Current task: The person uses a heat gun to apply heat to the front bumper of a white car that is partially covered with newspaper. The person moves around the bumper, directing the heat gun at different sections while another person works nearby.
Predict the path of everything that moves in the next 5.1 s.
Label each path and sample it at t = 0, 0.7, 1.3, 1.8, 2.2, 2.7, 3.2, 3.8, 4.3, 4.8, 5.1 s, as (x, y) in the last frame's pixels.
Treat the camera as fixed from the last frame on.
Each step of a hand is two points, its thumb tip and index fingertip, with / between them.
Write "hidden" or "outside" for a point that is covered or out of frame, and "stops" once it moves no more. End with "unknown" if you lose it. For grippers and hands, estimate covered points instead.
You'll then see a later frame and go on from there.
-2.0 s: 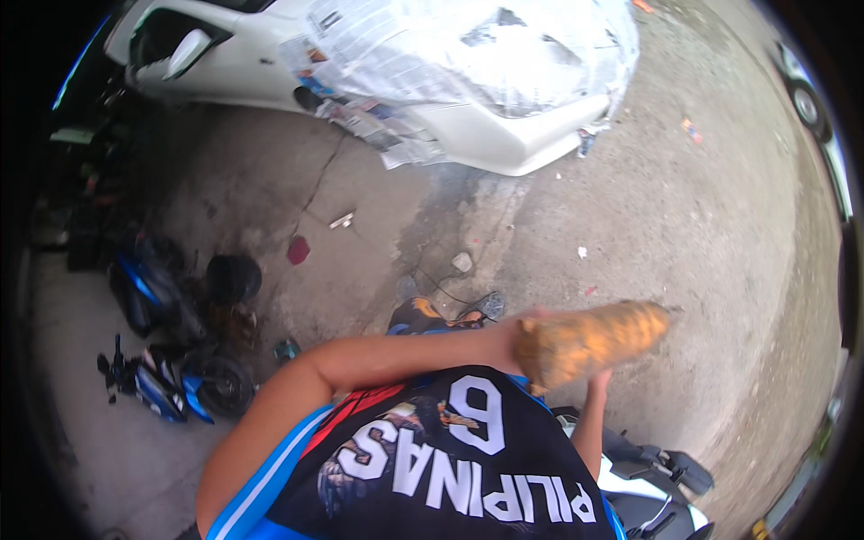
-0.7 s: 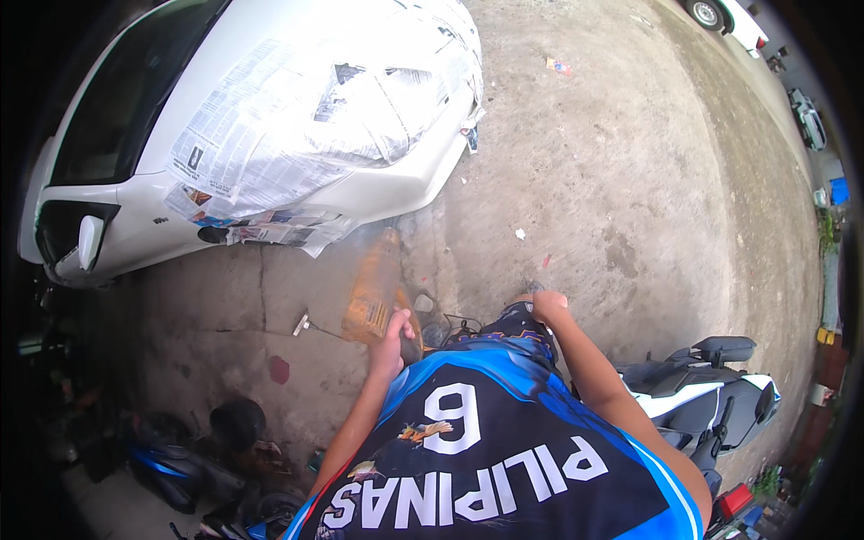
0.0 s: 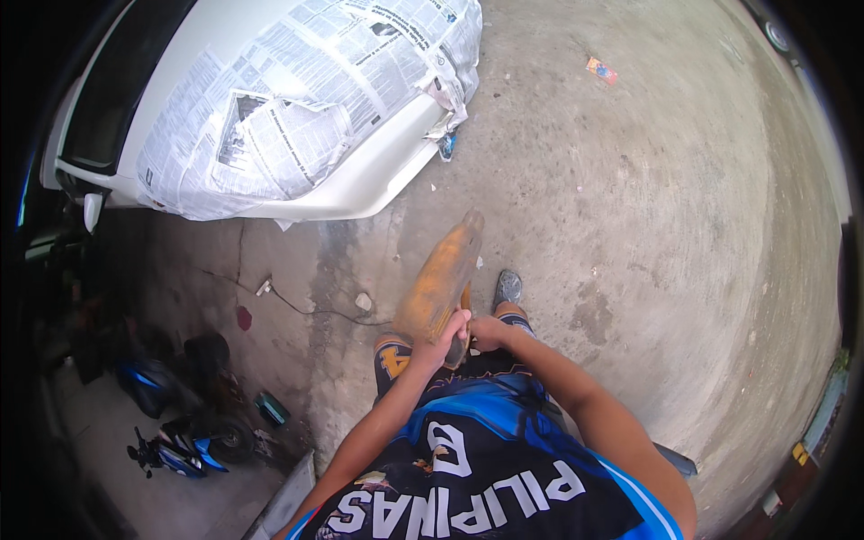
orange heat gun: (439, 283) (410, 286) (421, 277) (405, 299) (468, 260) (419, 288) (377, 322) (401, 289) (444, 260) (420, 274) (436, 272)
left hand: (464, 316)/(457, 312) (440, 298)/(435, 296) (449, 275)/(446, 278) (432, 289)/(427, 290) (467, 276)/(461, 271) (443, 291)/(436, 290) (400, 308)/(397, 310) (426, 288)/(421, 289) (464, 272)/(458, 271) (443, 278)/(441, 280) (456, 282)/(451, 280)
right hand: (473, 346)/(460, 344) (485, 290)/(479, 291) (474, 274)/(469, 273) (474, 275)/(469, 273) (475, 275)/(470, 272) (478, 277)/(473, 274) (478, 277)/(474, 274) (485, 275)/(479, 281) stops

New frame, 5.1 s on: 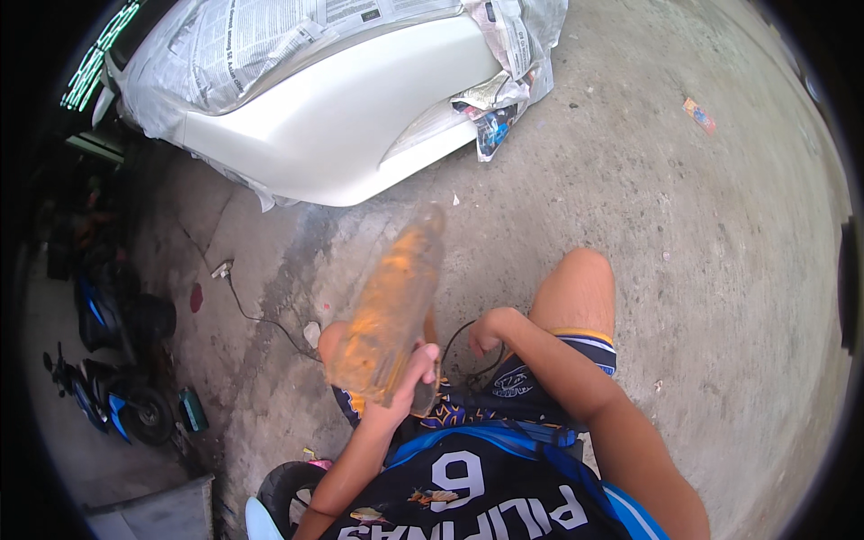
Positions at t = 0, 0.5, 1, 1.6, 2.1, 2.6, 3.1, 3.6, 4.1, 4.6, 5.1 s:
orange heat gun: (391, 313) (335, 265) (222, 333) (245, 307) (388, 294) (345, 307) (261, 341) (414, 302) (351, 347) (256, 372) (229, 388)
left hand: (426, 348)/(417, 342) (393, 302)/(383, 298) (277, 329)/(274, 327) (303, 328)/(300, 322) (421, 335)/(410, 327) (386, 331)/(381, 331) (320, 345)/(316, 342) (433, 327)/(424, 330) (377, 365)/(371, 361) (282, 377)/(285, 381) (250, 380)/(255, 386)
right hand: (491, 346)/(479, 357) (495, 363)/(481, 355) (482, 357)/(475, 354) (477, 352)/(472, 350) (483, 351)/(478, 345) (487, 352)/(485, 342) (491, 352)/(487, 350) (509, 354)/(505, 346) (512, 352)/(506, 349) (493, 359)/(490, 357) (485, 360)/(483, 357)

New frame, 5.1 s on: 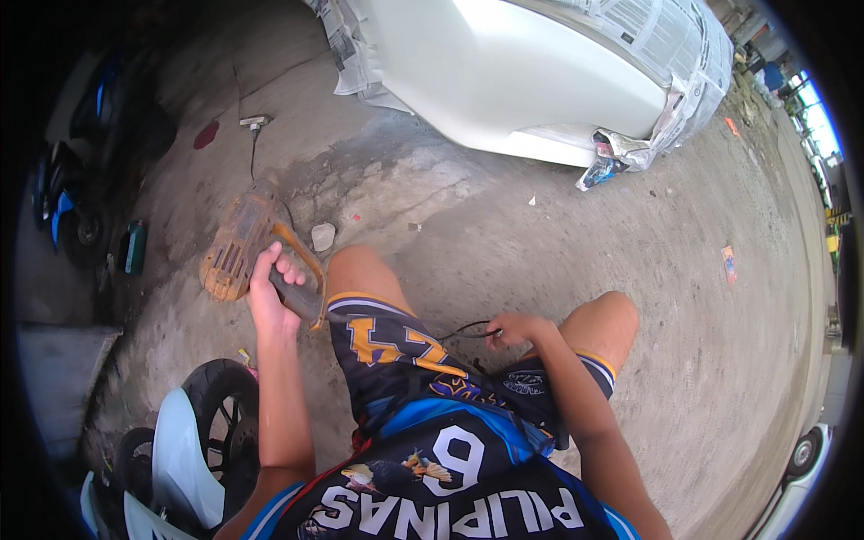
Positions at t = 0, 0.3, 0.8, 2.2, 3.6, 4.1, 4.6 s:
orange heat gun: (243, 243) (360, 285) (322, 285) (317, 204) (250, 264) (266, 287) (411, 329)
left hand: (278, 247)/(279, 257) (367, 328)/(363, 323) (349, 321)/(344, 313) (350, 250)/(330, 227) (290, 269)/(290, 284) (316, 314)/(310, 312) (439, 367)/(423, 364)
right hand: (493, 349)/(490, 346) (494, 348)/(492, 343) (489, 337)/(486, 333) (484, 336)/(481, 332) (501, 350)/(495, 343) (490, 342)/(482, 337) (504, 335)/(495, 330)

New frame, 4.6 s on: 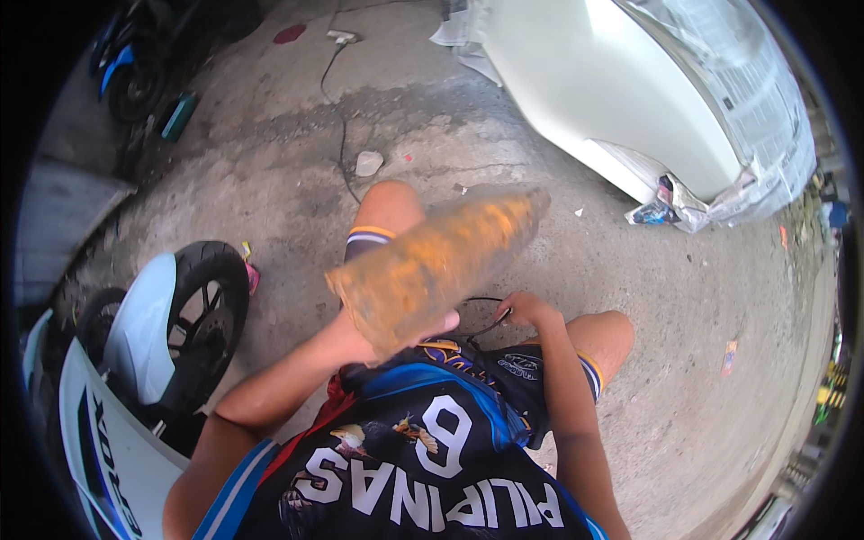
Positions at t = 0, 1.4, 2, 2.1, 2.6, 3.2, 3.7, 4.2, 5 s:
orange heat gun: (432, 270) (455, 303) (461, 300) (480, 320) (496, 238) outside outside (335, 97) (383, 204)
left hand: (445, 319)/(429, 311) (435, 347)/(444, 304) (442, 333)/(461, 289) (451, 337)/(466, 288) (512, 309)/(495, 225) (475, 59)/(448, 55) outside (364, 95)/(359, 107) (427, 249)/(417, 250)
right hand: (504, 324)/(497, 316) (513, 340)/(508, 328) (482, 337)/(484, 326) (477, 334)/(478, 324) (473, 328)/(476, 319) (472, 318)/(474, 311) (474, 314)/(469, 313) (480, 324)/(482, 322) (498, 335)/(484, 333)

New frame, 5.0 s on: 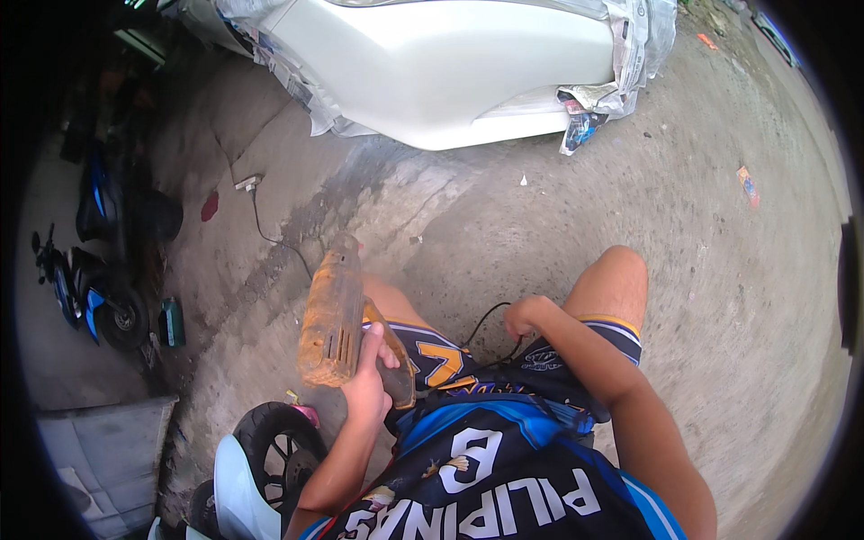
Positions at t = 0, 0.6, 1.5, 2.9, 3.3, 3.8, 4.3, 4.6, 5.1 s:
orange heat gun: (333, 319) (462, 276) (96, 112) (182, 148) (200, 154) (285, 265) (264, 254) (296, 303) (302, 298)
left hand: (388, 329)/(383, 333) (507, 345)/(483, 318) (110, 127)/(114, 154) (182, 150)/(185, 156) (205, 153)/(204, 161) (275, 287)/(282, 272) (268, 272)/(267, 278) (276, 336)/(286, 322) (285, 368)/(287, 326)
right hand: (528, 335)/(517, 341) (516, 344)/(511, 340) (415, 401)/(427, 393) (266, 418)/(285, 427) (250, 418)/(267, 424) (300, 485)/(322, 487) (311, 498)/(329, 497) (318, 508)/(336, 506) (378, 519)/(388, 514)

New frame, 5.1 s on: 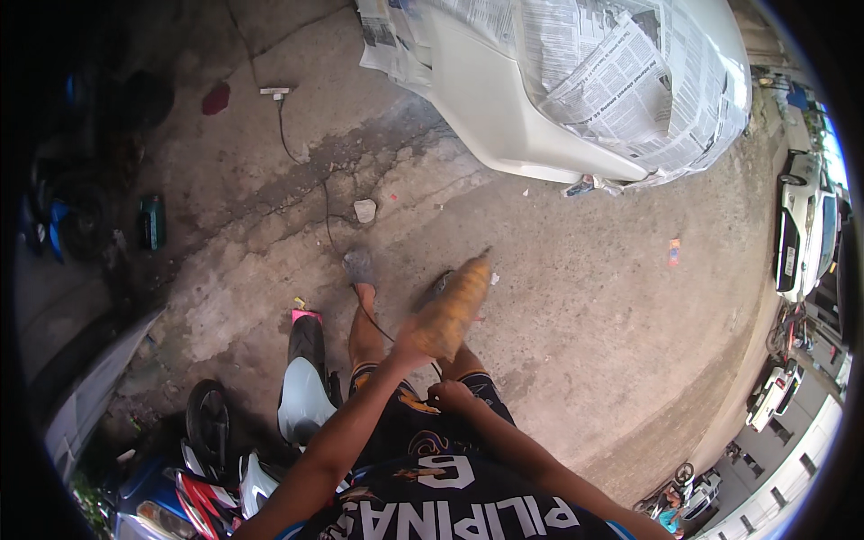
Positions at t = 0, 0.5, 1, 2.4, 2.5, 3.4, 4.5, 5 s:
orange heat gun: (454, 308) (447, 281) (505, 304) (452, 279) (399, 245) (388, 269) (374, 244) (130, 322)
left hand: (449, 343)/(440, 318) (481, 329)/(463, 301) (500, 331)/(490, 303) (457, 300)/(445, 309) (417, 271)/(407, 282) (386, 312)/(380, 297) (381, 280)/(375, 277) (147, 336)/(152, 318)
right hand: (430, 402)/(431, 399) (432, 396)/(433, 393) (424, 397)/(426, 391) (426, 402)/(426, 401) (423, 398)/(422, 397) (408, 359)/(407, 357) (432, 348)/(429, 341) (304, 223)/(303, 218)

